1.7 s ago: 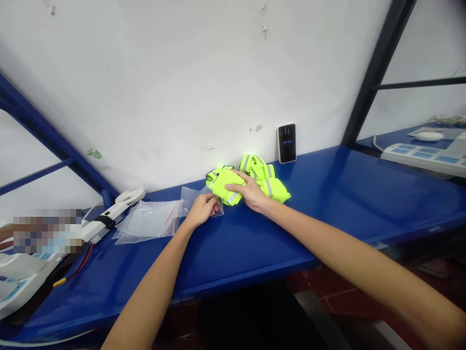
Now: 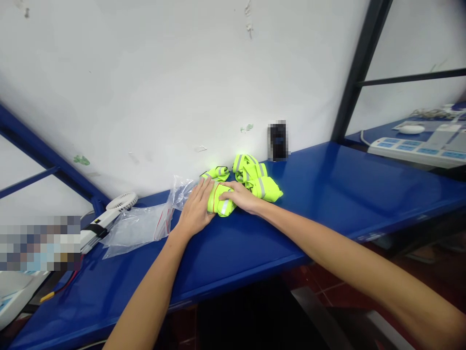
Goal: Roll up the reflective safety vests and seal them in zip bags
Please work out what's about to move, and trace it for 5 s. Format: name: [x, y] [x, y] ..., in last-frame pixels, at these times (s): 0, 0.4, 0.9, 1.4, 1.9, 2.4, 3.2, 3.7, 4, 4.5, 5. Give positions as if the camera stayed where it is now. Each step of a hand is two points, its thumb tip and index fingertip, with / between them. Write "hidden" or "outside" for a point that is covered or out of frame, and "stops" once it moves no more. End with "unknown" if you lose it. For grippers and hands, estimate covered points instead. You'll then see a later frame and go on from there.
neon yellow reflective vest: [221, 199] [221, 199] [217, 197] [216, 198] [211, 194] [213, 195] [213, 198] [213, 203] stops
clear zip bag: [183, 193] [183, 192] [189, 197] [193, 194] [184, 203] [194, 201] [182, 209] [185, 200] [187, 200] [189, 199] [185, 207]
left hand: [215, 209]/[215, 182] [217, 208]/[216, 184] [218, 205]/[216, 186] [217, 209]/[218, 196] [217, 210]/[207, 180] [219, 212]/[208, 184] [221, 210]/[210, 183] [221, 217]/[216, 192] [213, 210]/[213, 190] [217, 210]/[215, 194] [219, 209]/[216, 194]
right hand: [219, 197]/[211, 189] [217, 194]/[215, 186] [223, 180]/[223, 186] [223, 205]/[215, 188] [220, 201]/[216, 188] [222, 200]/[224, 194] [216, 206]/[215, 197] [224, 206]/[210, 197] [223, 205]/[208, 195] [225, 206]/[208, 201] [220, 206]/[207, 196]

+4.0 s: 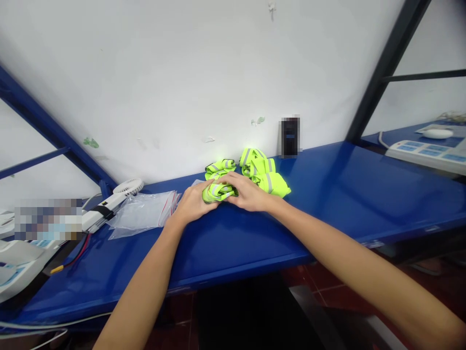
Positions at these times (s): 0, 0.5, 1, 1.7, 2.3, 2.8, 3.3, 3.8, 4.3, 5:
neon yellow reflective vest: [217, 193] [217, 196] [217, 195] [216, 192] [215, 195] [211, 194] [207, 193] [212, 238] [213, 237] [214, 224]
clear zip bag: [191, 190] [194, 188] [189, 196] [187, 196] [187, 197] [210, 194] [209, 193] [212, 235] [212, 237] [213, 223]
left hand: [217, 202]/[218, 182] [221, 202]/[219, 185] [223, 201]/[220, 186] [223, 202]/[218, 182] [225, 203]/[221, 180] [217, 194]/[223, 179] [215, 199]/[218, 175] [200, 182]/[206, 186] [209, 205]/[215, 202] [213, 195]/[210, 185]
right hand: [228, 197]/[213, 185] [229, 198]/[213, 192] [225, 198]/[211, 187] [223, 198]/[215, 194] [223, 198]/[210, 193] [213, 203]/[213, 201] [206, 206]/[217, 211] [225, 198]/[221, 202] [220, 203]/[230, 207] [227, 202]/[222, 198]

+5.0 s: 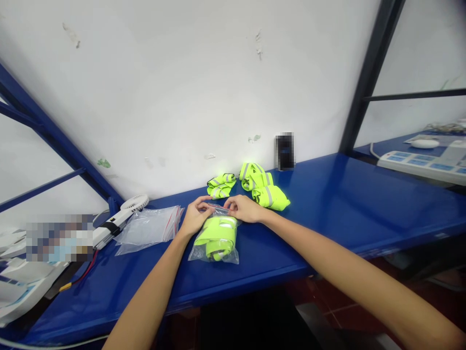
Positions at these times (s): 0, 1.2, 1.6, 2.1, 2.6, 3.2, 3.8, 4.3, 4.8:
neon yellow reflective vest: [218, 237] [222, 238] [223, 239] [220, 240] [204, 236] [204, 235] [214, 235] [170, 202] [182, 195]
clear zip bag: [216, 236] [221, 238] [222, 239] [218, 240] [205, 233] [205, 232] [214, 232] [172, 202] [184, 195]
left hand: [216, 209]/[213, 199] [221, 204]/[221, 208] [223, 207]/[222, 210] [218, 205]/[219, 207] [201, 196]/[201, 203] [201, 197]/[202, 201] [215, 205]/[213, 204] [201, 198]/[209, 202] [208, 202]/[213, 208]
right hand: [229, 215]/[224, 212] [224, 207]/[224, 210] [224, 207]/[225, 211] [223, 207]/[227, 212] [224, 203]/[230, 208] [224, 203]/[230, 207] [226, 201]/[230, 204] [188, 174]/[187, 183] [212, 193]/[214, 189]

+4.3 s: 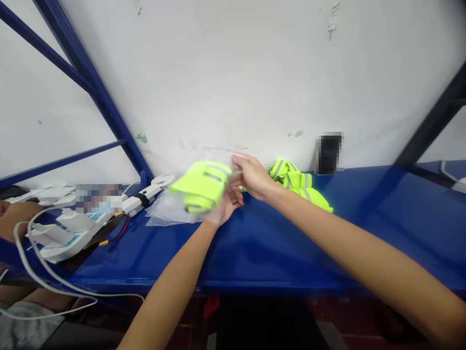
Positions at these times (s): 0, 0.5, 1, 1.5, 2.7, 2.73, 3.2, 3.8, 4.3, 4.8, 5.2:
neon yellow reflective vest: [202, 185] [209, 179] stops
neon yellow reflective vest: [242, 187] [245, 178] [253, 209] [252, 212] [248, 215] [249, 216] [256, 212] [250, 217] [253, 220] stops
left hand: [233, 186]/[240, 192] [239, 191]/[243, 199] [245, 196]/[247, 188] [246, 203]/[248, 188] [237, 185]/[244, 187] [236, 186]/[243, 185] [246, 190]/[245, 186] [237, 185]/[242, 181] [243, 187]/[240, 184] [244, 189]/[242, 187] [251, 193]/[247, 190]
right hand: [230, 158]/[227, 167] [243, 183]/[243, 180] [248, 208]/[256, 217] [263, 208]/[250, 188] [259, 194]/[255, 185] [259, 193]/[257, 183] [268, 182]/[259, 192] [260, 188]/[258, 184] [261, 185]/[252, 190] [253, 198]/[248, 190] [255, 193]/[249, 190]

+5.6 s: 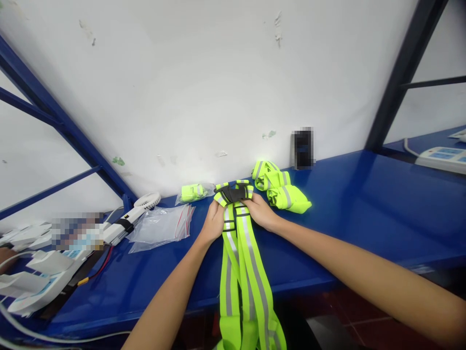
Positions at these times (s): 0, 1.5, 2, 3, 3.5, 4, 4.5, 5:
neon yellow reflective vest: [237, 231] [238, 234] [237, 234] [237, 232] [239, 232] [238, 233] [234, 236] [228, 239]
left hand: [227, 201]/[231, 198] [237, 207]/[236, 199] [235, 209]/[234, 200] [236, 209]/[237, 200] [238, 207]/[238, 203] [240, 213]/[235, 196] [235, 209]/[222, 189] [230, 212]/[219, 187]
right hand: [239, 197]/[233, 197] [239, 203]/[232, 196] [237, 206]/[229, 197] [237, 200]/[232, 193] [238, 202]/[233, 190] [237, 201]/[231, 196] [239, 202]/[227, 191] [241, 212]/[225, 203]

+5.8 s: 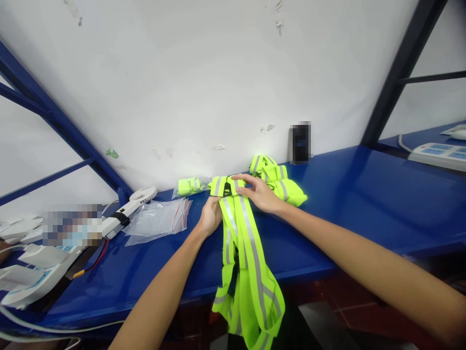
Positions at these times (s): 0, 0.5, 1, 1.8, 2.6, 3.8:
left hand: [225, 196]/[233, 187] [235, 203]/[234, 190] [235, 206]/[237, 193] [227, 196]/[221, 187] [233, 201]/[223, 187] [234, 199]/[233, 191]
right hand: [235, 189]/[229, 179] [236, 189]/[230, 181] [235, 189]/[232, 182] [234, 199]/[230, 183] [234, 205]/[233, 183] [238, 192]/[235, 175]

